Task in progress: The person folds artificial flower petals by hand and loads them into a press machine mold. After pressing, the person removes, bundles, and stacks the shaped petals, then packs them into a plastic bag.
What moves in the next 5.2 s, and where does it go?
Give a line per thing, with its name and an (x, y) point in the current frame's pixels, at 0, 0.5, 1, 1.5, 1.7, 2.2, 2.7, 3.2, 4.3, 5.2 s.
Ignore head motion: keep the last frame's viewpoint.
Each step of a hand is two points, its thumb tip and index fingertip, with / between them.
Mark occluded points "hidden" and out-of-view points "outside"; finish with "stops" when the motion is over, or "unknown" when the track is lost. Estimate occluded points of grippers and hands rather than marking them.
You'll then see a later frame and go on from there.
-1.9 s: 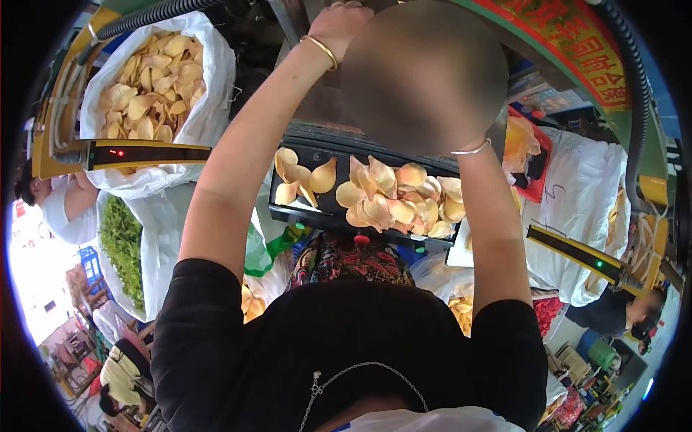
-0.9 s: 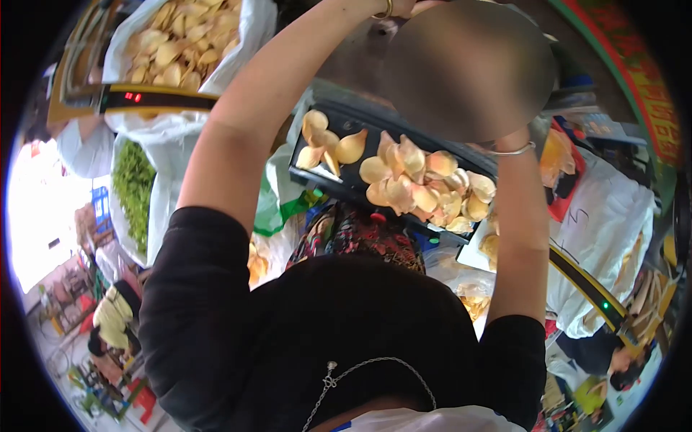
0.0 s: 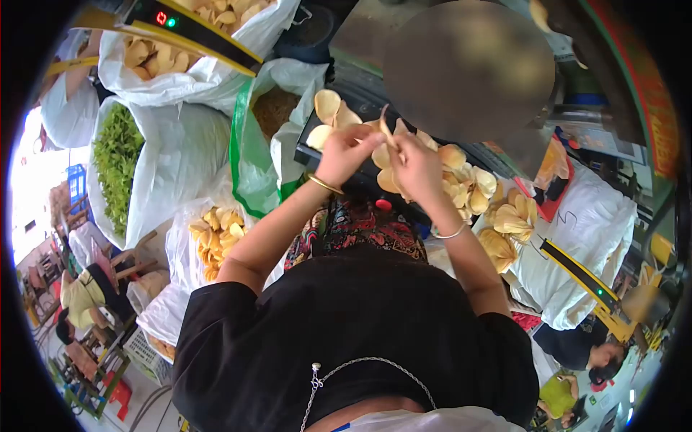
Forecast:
yellow fabric petal piece: (388, 132) (468, 123) (478, 78) (484, 36) (480, 37) (484, 39) (488, 43) (491, 41) (493, 41) (481, 39)
left hand: (373, 138)/(369, 134) (464, 98)/(462, 86) (492, 9)/(495, 1) (501, 24)/(501, 11) (494, 22)/(494, 9) (499, 16)/(505, 13) (503, 23)/(513, 19) (490, 17)/(493, 15) (497, 11)/(501, 9) (487, 14)/(486, 6)
right hand: (385, 153)/(395, 149) (488, 120)/(489, 116) (523, 22)/(528, 26) (515, 22)/(517, 26) (507, 24)/(508, 29) (511, 22)/(515, 22) (508, 33)/(514, 30) (514, 31)/(515, 27) (498, 18)/(513, 7) (493, 38)/(503, 39)

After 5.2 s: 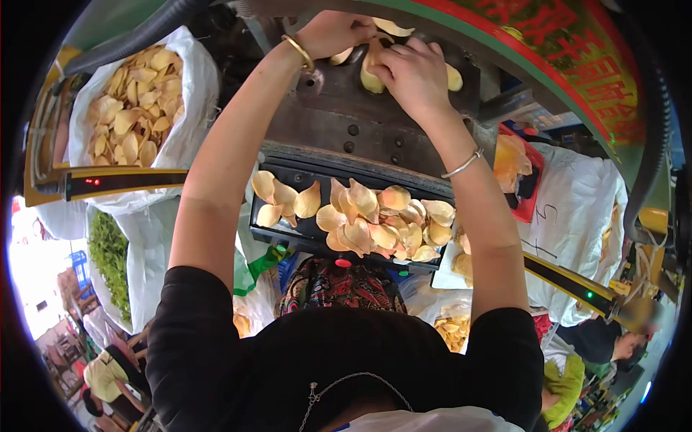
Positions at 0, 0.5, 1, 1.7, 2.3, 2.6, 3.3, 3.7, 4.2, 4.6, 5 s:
bunch of pressed yellow petals: hidden hidden hidden hidden hidden hidden (422, 99) (429, 267) (432, 262) (443, 284) (493, 275)
left hand: (366, 41)/(365, 33) (463, 84)/(462, 68) (419, 68)/(425, 45) (432, 89)/(435, 49) (423, 78)/(417, 66) (480, 49)/(475, 40) (415, 137)/(416, 124) (281, 249)/(276, 250) (287, 252)/(275, 254) (288, 254)/(279, 253) (483, 274)/(500, 260)
right hand: (374, 68)/(386, 62) (468, 119)/(467, 114) (457, 75)/(462, 63) (461, 79)/(464, 68) (466, 85)/(470, 69) (481, 81)/(482, 76) (467, 87)/(456, 66) (402, 275)/(409, 276) (403, 275)/(411, 279) (447, 306)/(446, 305) (502, 304)/(502, 302)

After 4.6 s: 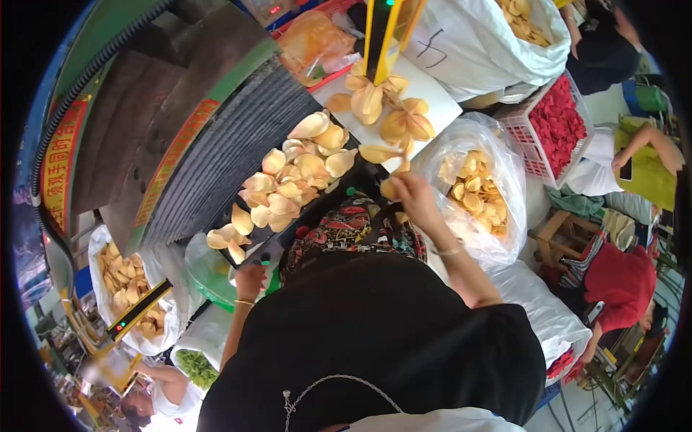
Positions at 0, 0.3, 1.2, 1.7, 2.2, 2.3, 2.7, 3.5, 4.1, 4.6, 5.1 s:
bunch of pressed yellow petals: (391, 164) (397, 114) (397, 116) (394, 127) stops
peach-yellow fabric petal piece: hidden hidden hidden (301, 159) (253, 162) (252, 185) (259, 196) (244, 186) (196, 143) (171, 97) (181, 94)
left hand: (266, 263)/(263, 268) (345, 132)/(338, 107) (377, 85)/(377, 73) (265, 180)/(261, 175) (241, 184)/(250, 184) (241, 183)/(248, 182) (255, 192)/(260, 194) (233, 183)/(239, 179) (172, 140)/(179, 138) (155, 91)/(155, 96) (156, 92)/(157, 99)
right hand: (388, 181)/(392, 181) (407, 128)/(409, 126) (395, 115)/(409, 85) (299, 149)/(301, 146) (267, 169)/(268, 166) (268, 173)/(269, 170) (252, 186)/(251, 183) (232, 173)/(229, 169) (189, 130)/(188, 127) (146, 97)/(152, 92) (167, 90)/(174, 91)

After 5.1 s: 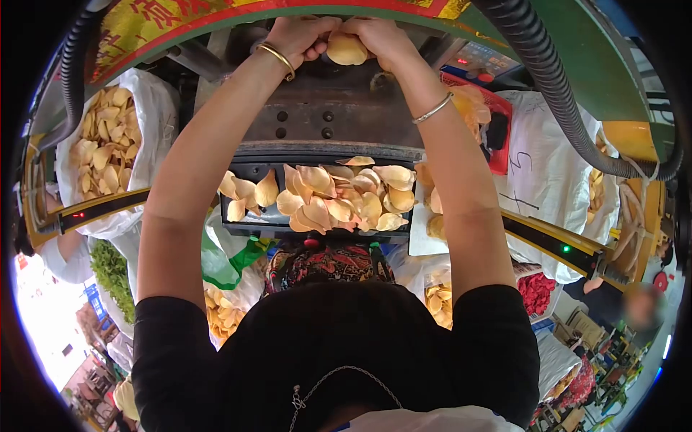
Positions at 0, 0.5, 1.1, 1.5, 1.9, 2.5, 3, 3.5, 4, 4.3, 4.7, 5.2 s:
peach-yellow fabric petal piece: (347, 48) (352, 44) (352, 56) (360, 51) (367, 47) (354, 51) (353, 62) (351, 51) (343, 46) (345, 45) (340, 56) (344, 45)
left hand: (335, 20)/(327, 25) (338, 21)/(335, 31) (345, 45)/(339, 50) (352, 45)/(340, 53) (360, 41)/(349, 46) (343, 39)/(339, 28) (334, 43)/(328, 34) (352, 48)/(338, 34) (328, 63)/(322, 46) (327, 62)/(324, 42) (336, 56)/(332, 55) (229, 158)/(223, 147)
right hand: (340, 27)/(340, 32) (341, 26)/(338, 32) (346, 30)/(349, 27) (345, 30)/(345, 24) (356, 31)/(350, 33) (372, 43)/(377, 37) (413, 8)/outside (368, 24)/(370, 17) (364, 28)/(370, 15) (358, 38)/(360, 19) (347, 34)/(345, 19) (296, 162)/(291, 147)

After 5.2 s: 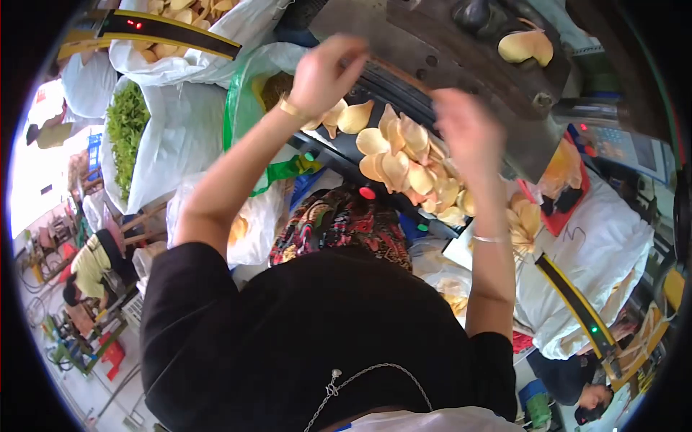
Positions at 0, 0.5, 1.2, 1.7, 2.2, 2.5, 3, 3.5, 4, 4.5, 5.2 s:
yellow fabric petal piece: hidden (366, 105) (366, 134) (356, 126) (387, 81) (466, 1) (463, 5) (474, 3) (474, 10) (485, 15) (489, 18)
left hand: (367, 62)/(365, 48) (364, 114)/(364, 106) (371, 110)/(372, 117) (320, 94)/(325, 97) (396, 60)/(400, 61) outside (477, 1)/outside outside/(464, 3) outside outside (467, 8)/outside
right hand: (440, 114)/(442, 96) (376, 105)/(374, 98) (380, 122)/(371, 98) (386, 112)/(386, 102) (410, 55)/(410, 59) outside outside/(483, 2) outside/(479, 2) outside/(478, 10) (491, 16)/(490, 25) (503, 18)/(496, 18)

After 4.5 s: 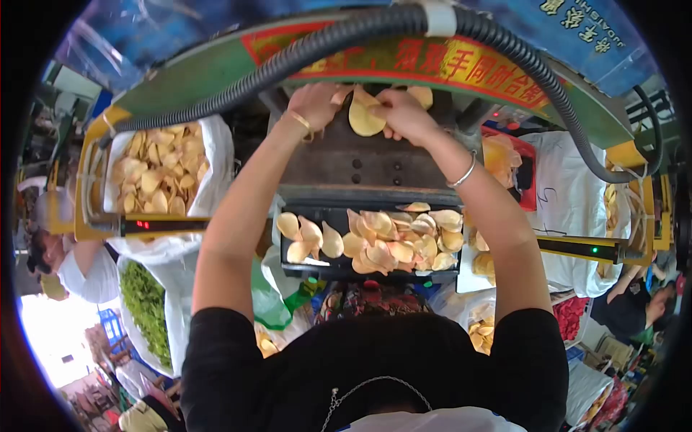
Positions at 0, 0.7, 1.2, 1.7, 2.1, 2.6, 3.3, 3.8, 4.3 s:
peach-yellow fabric petal piece: (421, 97) (421, 97) (421, 97) (421, 97) (421, 97) (421, 97) (405, 106) (411, 110) (411, 110)
yellow fabric petal piece: (365, 113) (368, 115) (383, 106) (368, 109) (364, 111) (362, 113) (372, 119) (383, 106) (383, 106)
left hand: (345, 94)/(343, 82) (352, 114)/(342, 108) (357, 96)/(354, 89) (356, 108)/(349, 88) (355, 114)/(353, 93) (357, 124)/(336, 102) (378, 106)/(367, 79) (383, 104)/(364, 78) (403, 83)/(401, 81)
right hand: (370, 108)/(374, 113) (378, 103)/(375, 104) (401, 85)/(404, 77) (409, 46)/(401, 36) (371, 124)/(360, 91) (367, 113)/(361, 82) (404, 114)/(410, 92) (418, 116)/(425, 103) (423, 74)/(426, 64)

